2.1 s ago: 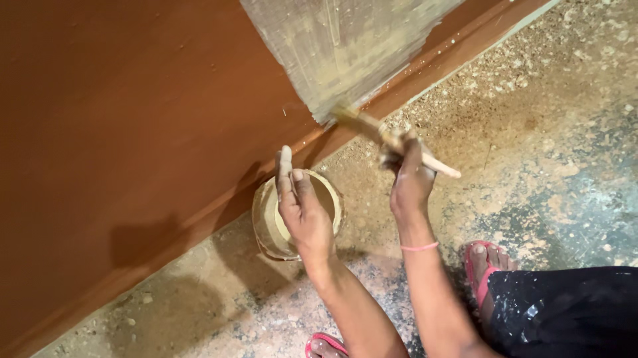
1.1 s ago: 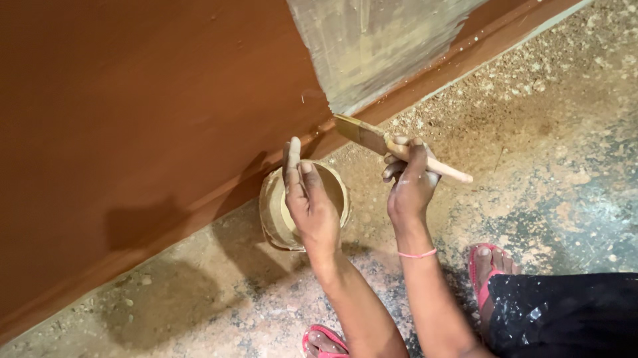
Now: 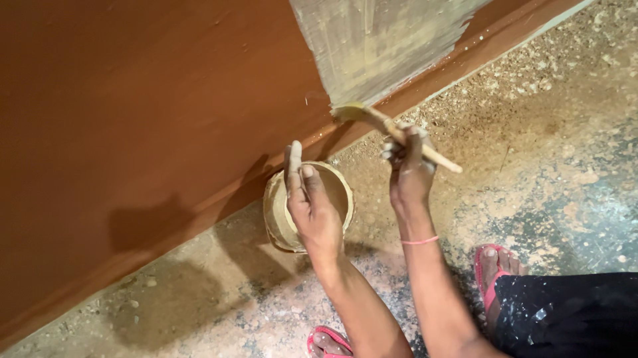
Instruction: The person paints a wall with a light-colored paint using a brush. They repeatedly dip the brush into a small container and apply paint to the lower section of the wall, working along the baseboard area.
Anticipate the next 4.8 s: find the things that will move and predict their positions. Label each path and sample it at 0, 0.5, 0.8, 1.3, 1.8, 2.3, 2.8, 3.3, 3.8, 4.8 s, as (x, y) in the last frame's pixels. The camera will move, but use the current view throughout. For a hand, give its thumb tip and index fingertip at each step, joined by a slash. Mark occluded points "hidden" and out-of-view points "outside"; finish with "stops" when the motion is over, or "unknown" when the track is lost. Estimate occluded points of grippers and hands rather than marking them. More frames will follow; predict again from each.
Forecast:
wooden-handled paintbrush: (395, 132) (389, 138) (495, 96) (419, 147) (462, 91) (412, 155) (454, 146) (454, 129) (516, 72) (542, 77)
left hand: (306, 167)/(296, 144) (317, 162)/(306, 139) (348, 156)/(337, 133) (361, 146)/(341, 125) (329, 161)/(304, 141) (252, 196)/(225, 178) (289, 177)/(267, 164) (384, 136)/(337, 140) (392, 128)/(346, 149) (402, 114)/(359, 135)
right hand: (413, 129)/(399, 134) (409, 134)/(396, 137) (502, 114)/(488, 102) (439, 131)/(421, 134) (481, 106)/(468, 89) (431, 161)/(414, 149) (461, 155)/(454, 148) (452, 141)/(442, 122) (505, 95)/(523, 83) (550, 87)/(545, 80)

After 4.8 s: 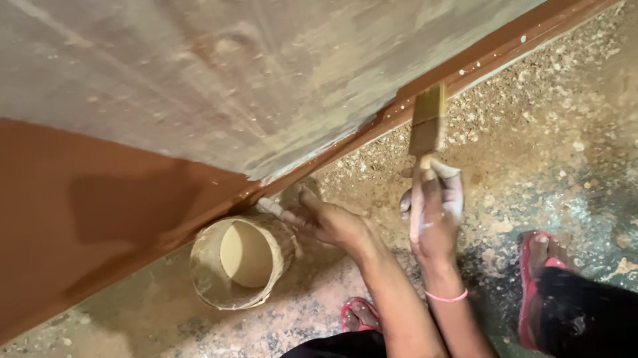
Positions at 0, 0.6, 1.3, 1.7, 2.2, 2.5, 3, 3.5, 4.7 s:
wooden-handled paintbrush: (423, 161) (358, 167) (398, 159) (310, 217) (331, 173) (272, 229) (331, 180) (373, 158) (365, 163)
left hand: (301, 193)/(269, 208) (282, 203)/(246, 211) (293, 211)/(260, 218) (255, 257)/(226, 272) (251, 224)/(238, 208) (233, 246)/(217, 231) (250, 225)/(233, 211) (258, 219)/(235, 207) (262, 211)/(251, 180)
right hand: (428, 172)/(426, 163) (364, 181)/(359, 172) (399, 168)/(396, 160) (322, 219)/(316, 209) (335, 188)/(328, 179) (289, 228)/(282, 226) (335, 190)/(330, 188) (373, 167)/(366, 165) (369, 174)/(363, 173)

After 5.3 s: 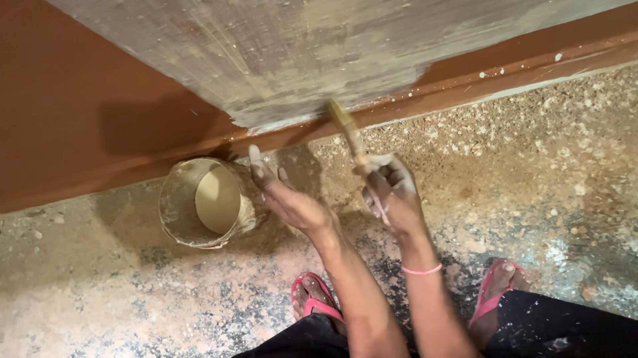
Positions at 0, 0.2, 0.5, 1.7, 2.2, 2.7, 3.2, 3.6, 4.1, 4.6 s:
wooden-handled paintbrush: (360, 159) (383, 156) (324, 173) (401, 150) (370, 155) (322, 164) (418, 151) (324, 202) (190, 212) (182, 203)
left hand: (261, 177)/(247, 151) (261, 179)/(249, 151) (241, 189)/(231, 164) (257, 184)/(245, 152) (246, 191)/(236, 160) (224, 199)/(217, 164) (229, 194)/(224, 160) (184, 254)/(165, 217) outside (97, 278)/(105, 246)
right hand: (367, 169)/(362, 166) (381, 165)/(378, 161) (337, 175)/(330, 174) (412, 153)/(398, 156) (378, 161)/(369, 155) (334, 166)/(318, 174) (427, 153)/(419, 148) (352, 225)/(337, 191) (184, 228)/(183, 211) (186, 210)/(191, 193)

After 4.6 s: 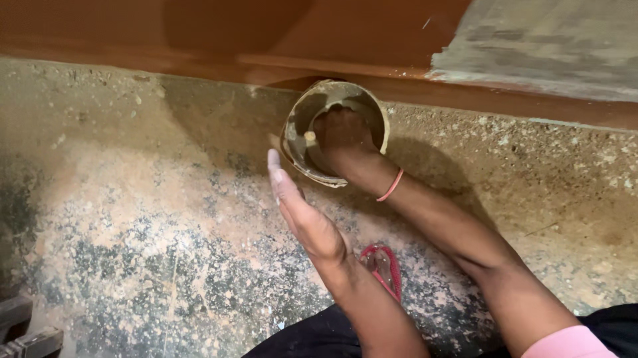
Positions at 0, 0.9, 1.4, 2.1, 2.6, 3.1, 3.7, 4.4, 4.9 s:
wooden-handled paintbrush: (315, 135) (404, 155) (464, 146) (428, 145) (424, 147) (434, 149) (603, 181) outside outside
left hand: (274, 176)/(270, 148) (296, 197)/(277, 158) (349, 191)/(322, 149) (382, 177)/(354, 135) (391, 178)/(361, 136) (399, 177)/(368, 135) (484, 145)/(447, 105) (498, 131)/(489, 110) (501, 130)/(488, 109)
right hand: (316, 143)/(326, 129) (432, 186)/(410, 165) (483, 154)/(473, 143) (431, 148)/(437, 142) (425, 150)/(429, 145) (432, 151)/(436, 147) (581, 183)/(612, 180) (637, 166)/outside outside

